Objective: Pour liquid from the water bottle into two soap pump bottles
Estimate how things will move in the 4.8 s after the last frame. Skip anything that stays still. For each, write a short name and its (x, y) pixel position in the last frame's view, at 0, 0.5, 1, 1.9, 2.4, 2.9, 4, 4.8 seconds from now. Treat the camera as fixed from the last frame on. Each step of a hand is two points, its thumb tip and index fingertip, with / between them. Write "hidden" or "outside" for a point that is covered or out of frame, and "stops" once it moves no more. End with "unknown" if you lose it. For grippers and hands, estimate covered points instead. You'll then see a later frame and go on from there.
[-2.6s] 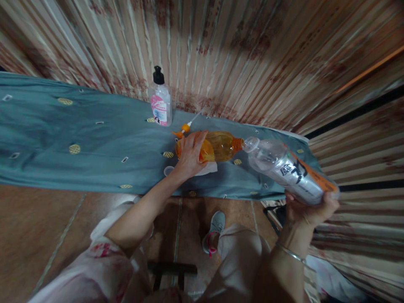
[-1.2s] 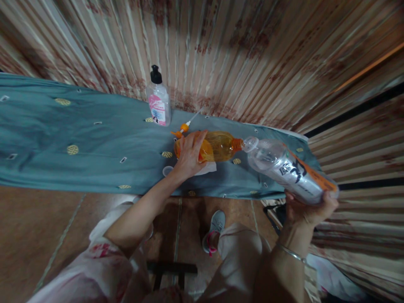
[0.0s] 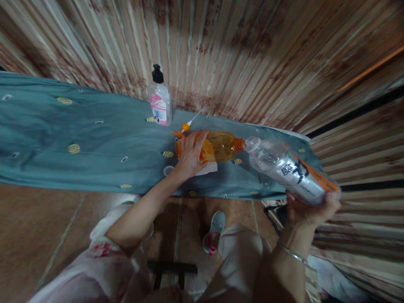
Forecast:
right hand: (329, 194)/(321, 181) (329, 193)/(320, 180) (330, 194)/(320, 180) (332, 196)/(323, 180) (333, 193)/(325, 180) (332, 187)/(323, 173) (335, 190)/(313, 175) (316, 193)/(315, 180)

